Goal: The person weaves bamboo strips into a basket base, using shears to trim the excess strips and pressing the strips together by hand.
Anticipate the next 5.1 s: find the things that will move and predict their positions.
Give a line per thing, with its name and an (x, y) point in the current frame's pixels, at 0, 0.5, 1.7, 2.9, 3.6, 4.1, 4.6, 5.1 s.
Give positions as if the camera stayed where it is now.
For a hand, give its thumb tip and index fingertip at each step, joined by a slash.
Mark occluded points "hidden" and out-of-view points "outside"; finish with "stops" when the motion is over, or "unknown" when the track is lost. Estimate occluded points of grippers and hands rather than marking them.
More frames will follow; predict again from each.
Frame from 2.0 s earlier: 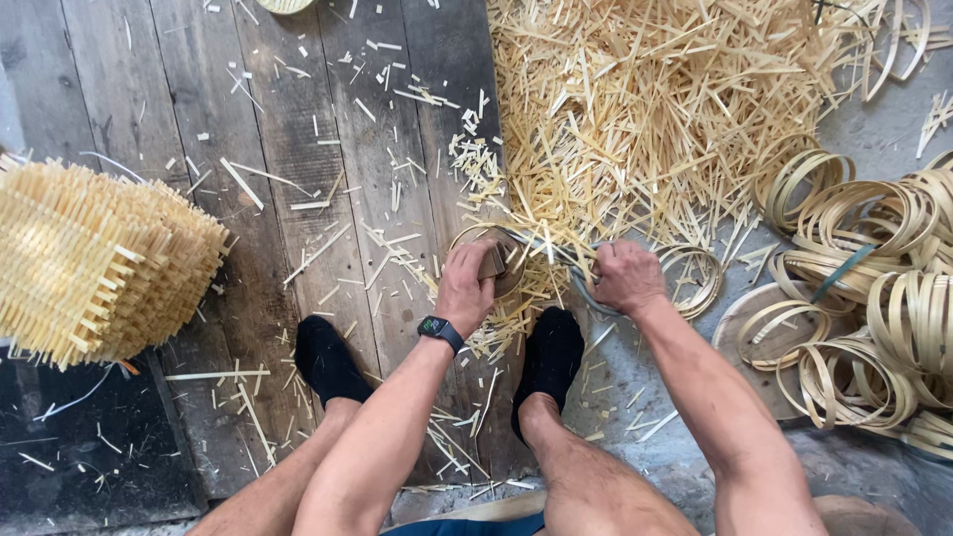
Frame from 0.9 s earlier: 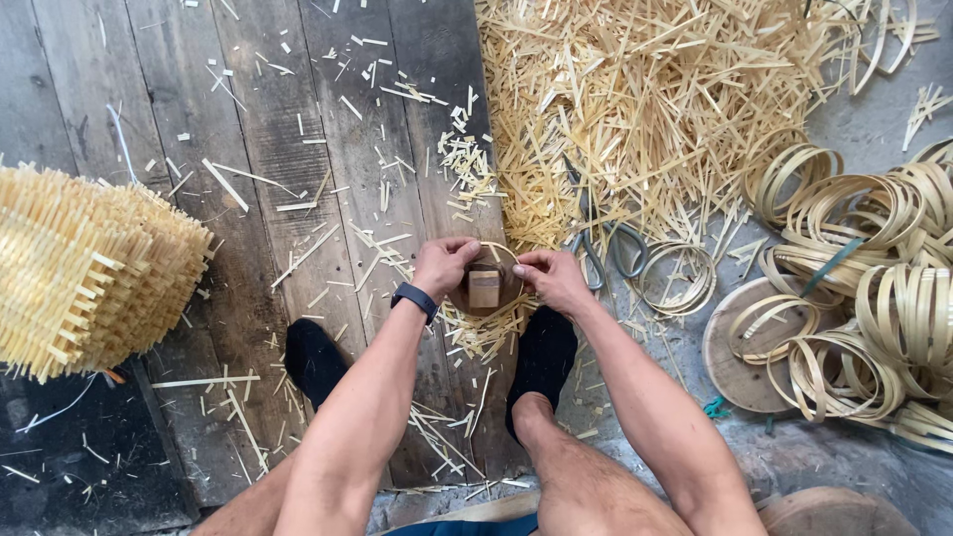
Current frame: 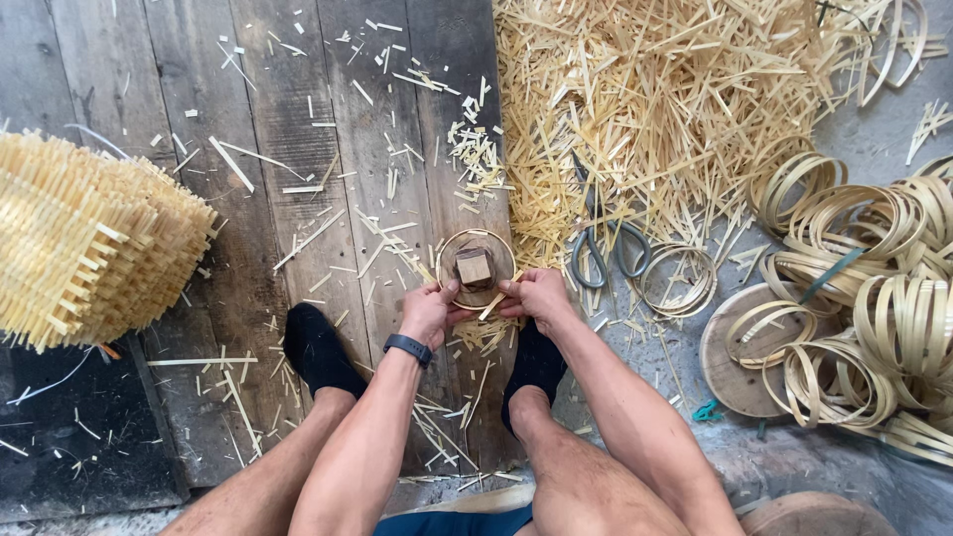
round wooden mold with block handle: (475, 270) (493, 273) (471, 273) (467, 247) hidden hidden hidden hidden
small round bamboo basket: (475, 271) (467, 271) outside outside hidden hidden hidden hidden
woven bamboo mat: (57, 238) (57, 238) (57, 238) outside (459, 246) (457, 242) (474, 245) (590, 260)
left hand: (454, 282)/(462, 282) (479, 284)/(464, 253) (454, 264)/(455, 258) outside (428, 249)/(388, 231) (431, 247)/(424, 241) (432, 244)/(416, 223) (436, 227)/(369, 187)
right hand: (502, 283)/(506, 289) (488, 285)/(497, 273) (502, 276)/(489, 273) (521, 269)/(511, 269) (507, 258)/(510, 242) (508, 251)/(511, 237) (581, 245)/(595, 232) (746, 283)/(746, 280)

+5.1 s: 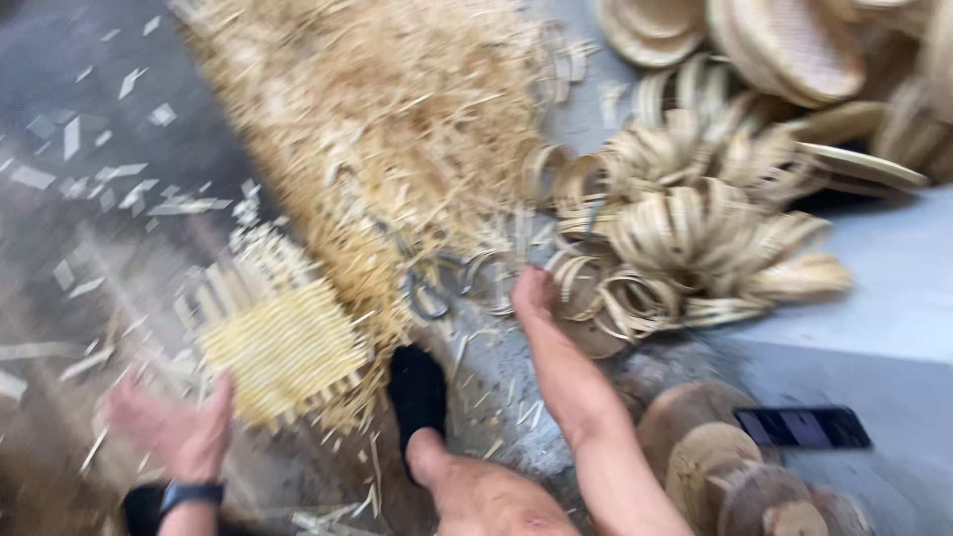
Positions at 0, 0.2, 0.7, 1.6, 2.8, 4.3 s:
thin bamboo ring: hidden (503, 271) (482, 273) (434, 355) (219, 325) (243, 361)
left hand: (230, 373)/(130, 374) (192, 365)/(128, 366) (462, 302)/(430, 257) (354, 242)/(409, 290) (168, 288)/(155, 336) (193, 369)/(181, 357)
right hand: (527, 276)/(528, 274) (533, 253)/(535, 252) (496, 247)/(495, 252) (391, 318)/(396, 309) (233, 297)/(274, 323) (282, 325)/(278, 314)

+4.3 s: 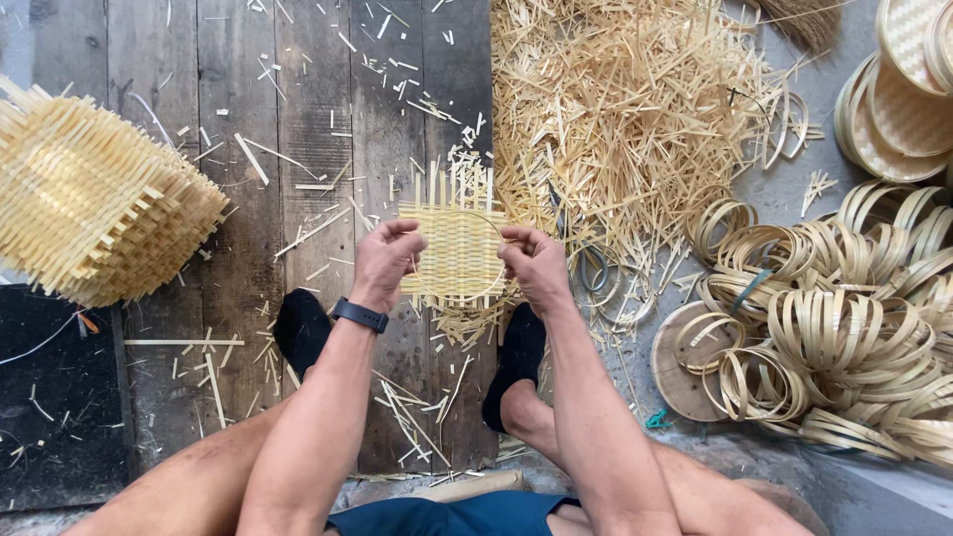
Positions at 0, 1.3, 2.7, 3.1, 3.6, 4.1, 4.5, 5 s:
round wooden mold with block handle: hidden hidden hidden hidden hidden (472, 245) (450, 252) (467, 240)
woven bamboo mat: (453, 250) (453, 250) (470, 244) (465, 247) (454, 254) (472, 236) (457, 251) (473, 232)
thin bamboo ring: (456, 256) (456, 258) (467, 248) (462, 251) (453, 257) (470, 235) (451, 249) (467, 236)
left hand: (423, 240)/(415, 226) (421, 251)/(413, 248) (461, 211)/(459, 215) (457, 211)/(453, 216) (426, 238)/(422, 248) (462, 227)/(458, 203) (438, 290)/(449, 280) (469, 261)/(472, 232)
right hand: (501, 247)/(499, 236) (490, 252)/(494, 245) (499, 232)/(503, 238) (483, 228)/(495, 238) (434, 216)/(451, 222) (636, 243)/(636, 244) (587, 310)/(597, 301) (569, 291)/(600, 267)

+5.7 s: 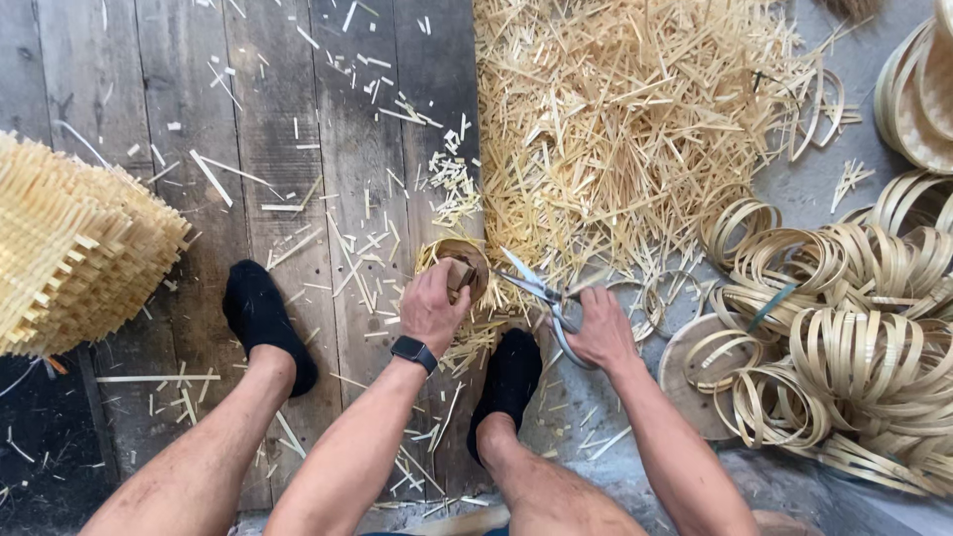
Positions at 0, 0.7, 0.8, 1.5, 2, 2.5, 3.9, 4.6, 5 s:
metal shears: (554, 302) (532, 284) (531, 281) (537, 282) (534, 282) (538, 281) (546, 283) (527, 279) (586, 260)
woven bamboo mat: (454, 270) (468, 270) (467, 271) (458, 269) (460, 271) (464, 273) (459, 279) (462, 285) (467, 284)
thin bamboo ring: (454, 268) (468, 269) (467, 271) (458, 269) (460, 271) (464, 273) (459, 279) (462, 285) (467, 284)
left hand: (466, 290)/(448, 264) (469, 296)/(469, 260) (465, 296)/(469, 261) (471, 293)/(466, 261) (462, 298)/(474, 267) (457, 302)/(468, 263) (458, 297)/(461, 258) (452, 296)/(484, 280) (470, 296)/(453, 250)
right hand: (548, 322)/(577, 292) (539, 300)/(566, 287) (552, 292)/(565, 286) (541, 296)/(568, 278) (561, 291)/(569, 288) (561, 288)/(571, 283) (564, 291)/(576, 286) (537, 293)/(561, 277) (582, 303)/(616, 273)

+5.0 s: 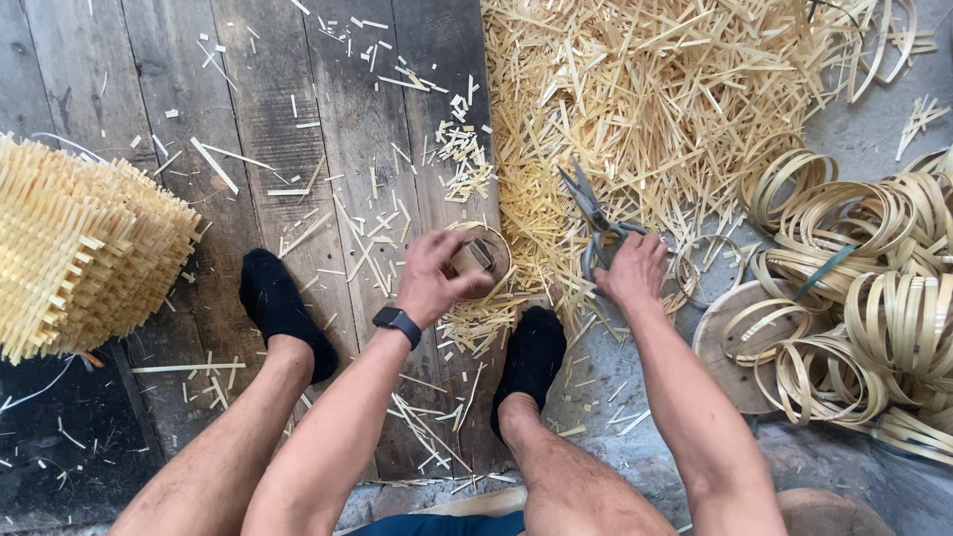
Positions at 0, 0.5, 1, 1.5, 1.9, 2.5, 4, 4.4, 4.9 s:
round wooden mold with block handle: (475, 261) (475, 279) (478, 264) (466, 280) (477, 277) (512, 280) (460, 251) (459, 250) hidden
woven bamboo mat: (475, 261) (478, 276) (478, 268) (464, 280) (464, 260) (405, 215) hidden hidden hidden
thin bamboo ring: (475, 261) (478, 276) (478, 268) (464, 280) (464, 260) (405, 215) hidden hidden hidden
woven bamboo mat: (45, 247) (45, 247) (45, 247) (45, 247) (45, 247) (45, 247) (17, 221) (47, 212) (464, 249)
left hand: (479, 273)/(459, 226) (461, 242)/(460, 237) (437, 252)/(450, 256) (438, 279)/(443, 274) (448, 260)/(448, 246) (368, 220)/(378, 230) (61, 245)/(45, 240) outside (472, 333)/(479, 311)
right hand: (599, 273)/(634, 239) (500, 263)/(504, 260) (502, 273)/(502, 280) (494, 274)/(505, 283) (461, 281)/(482, 277) (526, 275)/(520, 289) (488, 279)/(485, 290) (493, 276)/(489, 286) (501, 260)/(495, 249)

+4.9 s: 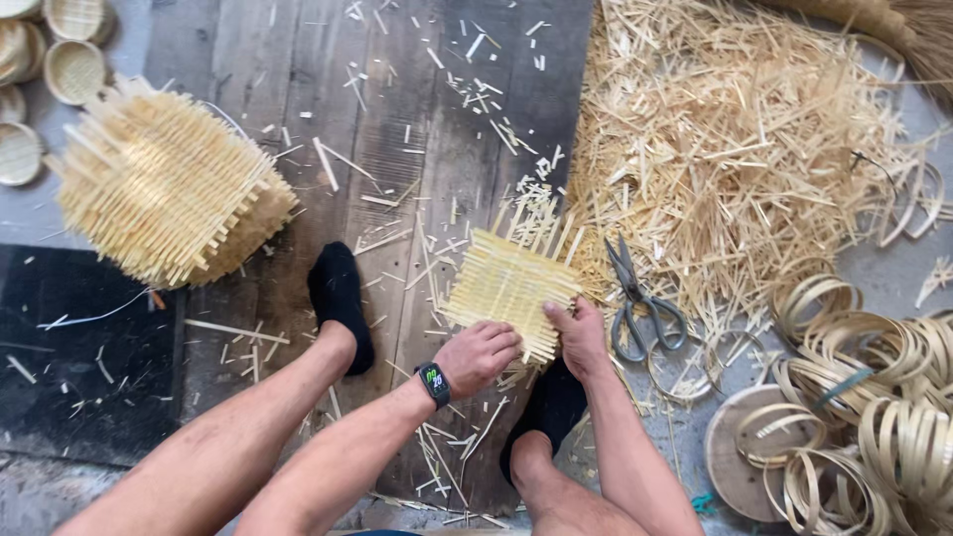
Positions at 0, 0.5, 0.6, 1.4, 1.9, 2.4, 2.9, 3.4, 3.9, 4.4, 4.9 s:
woven bamboo mat: (511, 287) (504, 289) (502, 288) (509, 310) (508, 309) (504, 312) (503, 288) (501, 291) (498, 286) (494, 284) (476, 292)
left hand: (512, 357)/(525, 338) (470, 290)/(465, 280) (469, 289)/(466, 277) (508, 277)/(510, 235) (498, 295)/(505, 257) (498, 295)/(506, 261) (494, 297)/(452, 259) (471, 286)/(464, 276) (468, 278)/(461, 267) (473, 287)/(458, 263) (467, 299)/(451, 270)
right hand: (549, 301)/(544, 292) (539, 297)/(543, 288) (539, 296)/(543, 287) (522, 315)/(549, 244) (525, 314)/(536, 261) (522, 313)/(530, 253) (553, 306)/(605, 284) (542, 301)/(552, 290) (536, 293)/(549, 281) (531, 291)/(546, 281) (662, 338)/(668, 329)

